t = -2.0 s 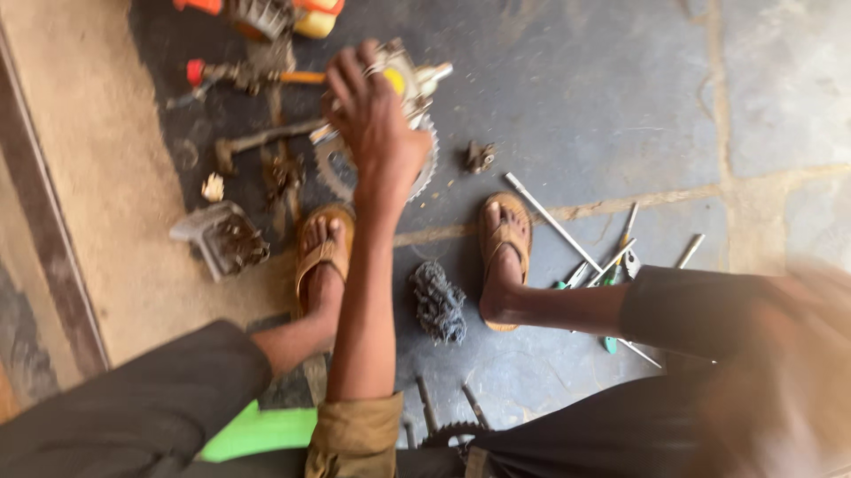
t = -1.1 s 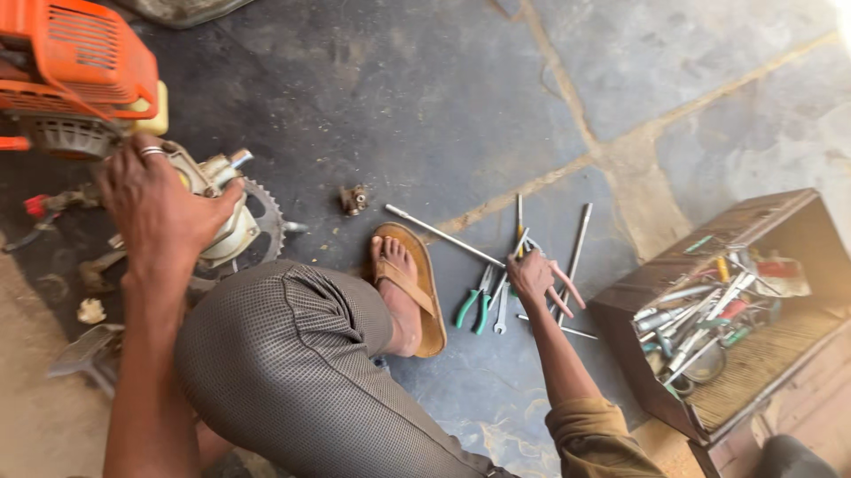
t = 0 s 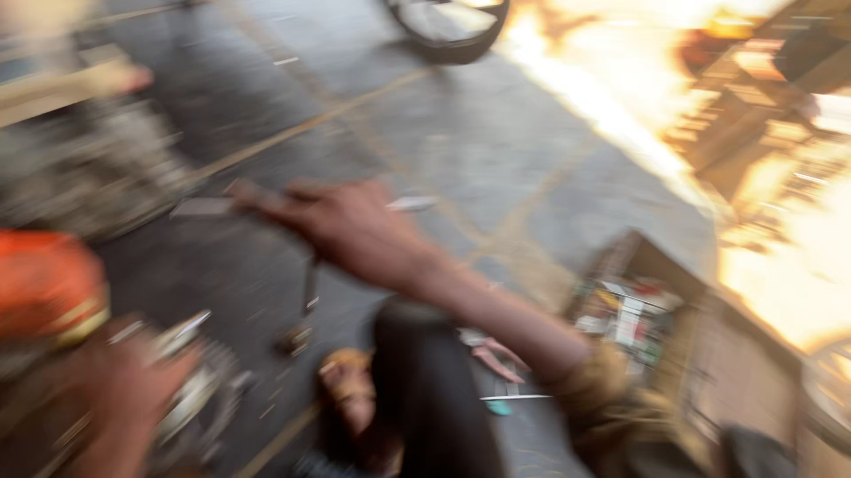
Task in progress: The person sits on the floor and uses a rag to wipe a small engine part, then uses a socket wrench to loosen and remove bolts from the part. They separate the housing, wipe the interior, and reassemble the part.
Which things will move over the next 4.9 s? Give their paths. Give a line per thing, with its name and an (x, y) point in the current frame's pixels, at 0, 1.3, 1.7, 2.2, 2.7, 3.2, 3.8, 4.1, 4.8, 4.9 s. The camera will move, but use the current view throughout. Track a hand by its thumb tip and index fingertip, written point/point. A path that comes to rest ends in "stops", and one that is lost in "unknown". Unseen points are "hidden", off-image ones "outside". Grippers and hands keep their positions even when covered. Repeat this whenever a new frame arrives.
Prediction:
T-handle socket wrench: (312, 272) (153, 267) (172, 282) (190, 221) (165, 213) (129, 222) (71, 236) (48, 271) (33, 208) (29, 211)
metal pump housing with yellow seal: (166, 372) (197, 349) (198, 343) (177, 389) (180, 380) (182, 408) (164, 391) (173, 390) (171, 405) (169, 408)
left hand: (202, 345)/(149, 330) (231, 331)/(167, 305) (230, 330)/(176, 301) (200, 353)/(156, 307) (191, 355)/(127, 295) (184, 361)/(122, 314) (193, 361)/(139, 338) (196, 359)/(144, 343) (197, 361)/(146, 332) (201, 363)/(144, 327)
right hand: (308, 228)/(246, 187) (67, 202)/(45, 201) (108, 218)/(65, 199) outside (57, 330)/(28, 324) (28, 339)/(15, 314) (52, 222)/(23, 221) (28, 228)/outside (5, 239)/outside (8, 231)/outside

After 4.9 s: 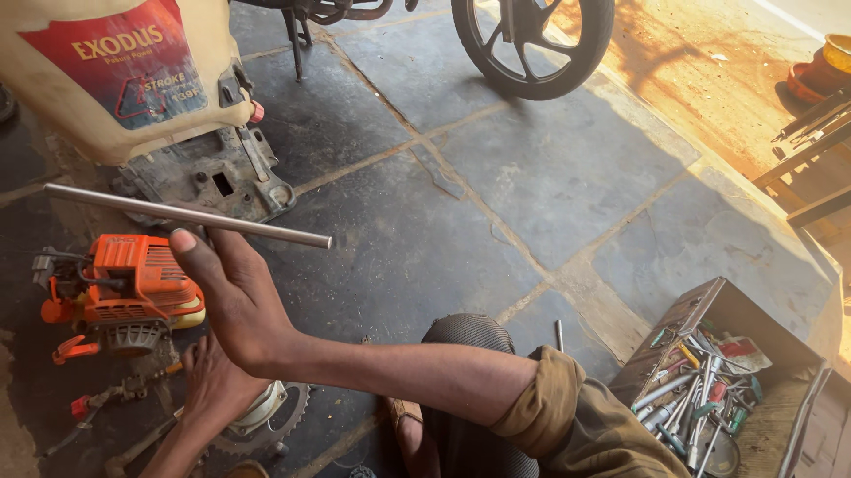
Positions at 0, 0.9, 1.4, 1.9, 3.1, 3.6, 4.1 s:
T-handle socket wrench: (186, 219) (235, 286) (285, 280) (287, 268) (287, 241) (278, 231) (243, 223)
metal pump housing with yellow seal: (253, 398) (280, 359) (290, 348) (294, 342) (299, 337) stops
left hand: (283, 361)/(241, 322) (302, 370)/(258, 320) (310, 363)/(265, 307) (315, 358)/(271, 304) (317, 355)/(277, 303) (319, 355)/(276, 311) (301, 365)/(270, 311)
right hand: (184, 237)/(166, 224) (221, 231)/(222, 220) (296, 167)/(307, 246) (341, 122)/(305, 235) (315, 154)/(329, 188) (307, 133)/(315, 164) (283, 136)/(296, 163)

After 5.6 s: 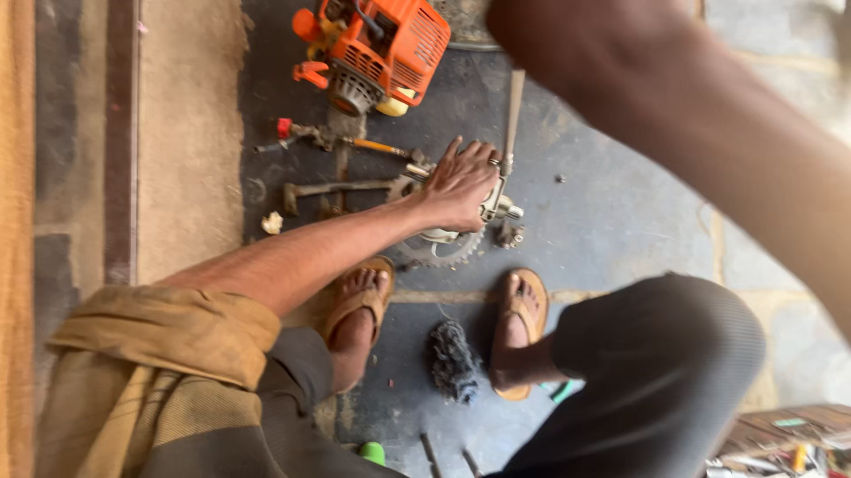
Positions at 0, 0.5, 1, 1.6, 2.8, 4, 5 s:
T-handle socket wrench: (516, 86) hidden hidden (564, 80) (598, 43) (572, 62) (588, 67)
left hand: (466, 208)/(479, 171) (458, 208)/(473, 155) (457, 218)/(465, 163) (459, 217)/(472, 165) (463, 218)/(477, 148) (474, 221)/(466, 179) (471, 223)/(469, 158)

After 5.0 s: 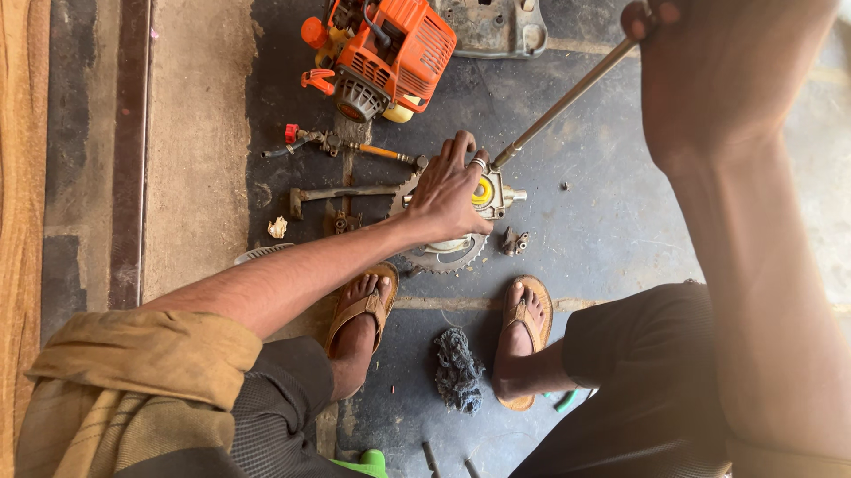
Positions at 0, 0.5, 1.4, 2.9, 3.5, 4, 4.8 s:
T-handle socket wrench: (596, 73) (622, 76) (589, 104) (597, 99) (598, 89) (578, 93) (589, 126)
metal pump housing with yellow seal: (476, 197) (485, 218) (478, 218) (481, 216) (478, 216) (471, 218) (453, 230)
left hand: (476, 228)/(475, 164) (459, 235)/(509, 191) (494, 264)/(465, 180) (462, 239)/(474, 181) (460, 237)/(469, 189) (467, 264)/(465, 193) (418, 246)/(476, 202)
right hand: outside/(707, 11) outside/(738, 27) (764, 39)/(715, 69) (758, 41)/(727, 64) (747, 32)/(727, 50) (724, 50)/(713, 65) (698, 44)/(695, 53)

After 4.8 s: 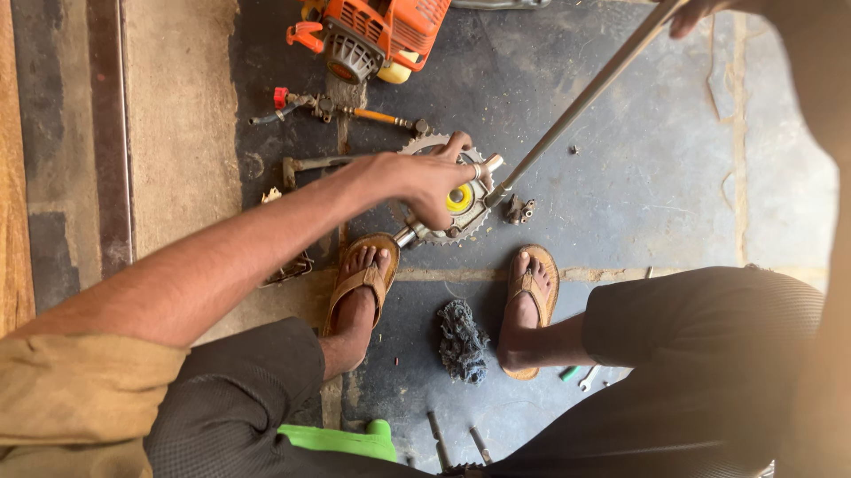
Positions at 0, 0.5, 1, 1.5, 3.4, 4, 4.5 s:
T-handle socket wrench: (605, 77) (629, 105) (821, 188) (538, 159) hidden (598, 133) (614, 102)
metal pump housing with yellow seal: (455, 198) (462, 195) (458, 173) (458, 172) (464, 188) (463, 178) (462, 179)
left hand: (418, 216)/(479, 168) (463, 232)/(483, 147) (476, 194)/(442, 130) (463, 198)/(449, 134) (456, 220)/(478, 151) (459, 214)/(478, 147) (456, 210)/(478, 146)
right hand: outside (647, 52)/(650, 61) (652, 107)/(632, 122) (659, 54)/(637, 89) unknown

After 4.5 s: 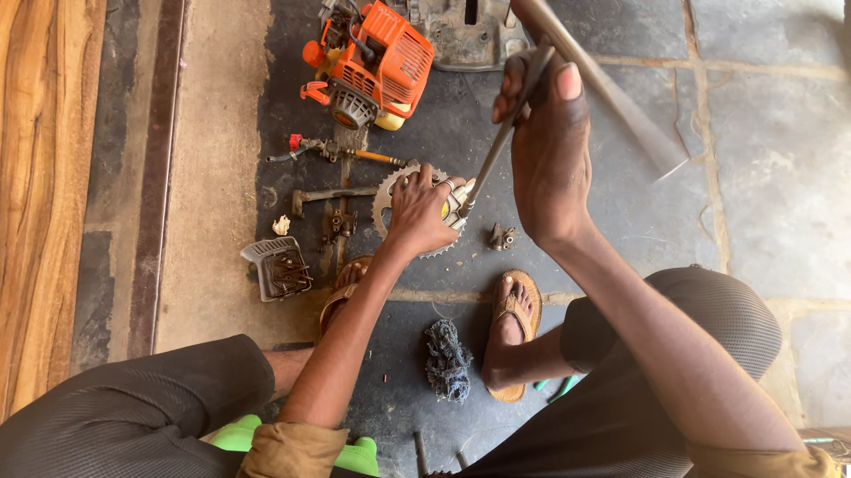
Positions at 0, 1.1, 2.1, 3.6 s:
T-handle socket wrench: (511, 117) (515, 135) (521, 135) (492, 101)
left hand: (441, 234)/(459, 178) (446, 238)/(459, 180) (453, 232)/(467, 177) (468, 233)/(423, 174)
right hand: (562, 73)/(528, 19) (560, 59)/(534, 36) (605, 48)/(548, 14) outside/(561, 66)

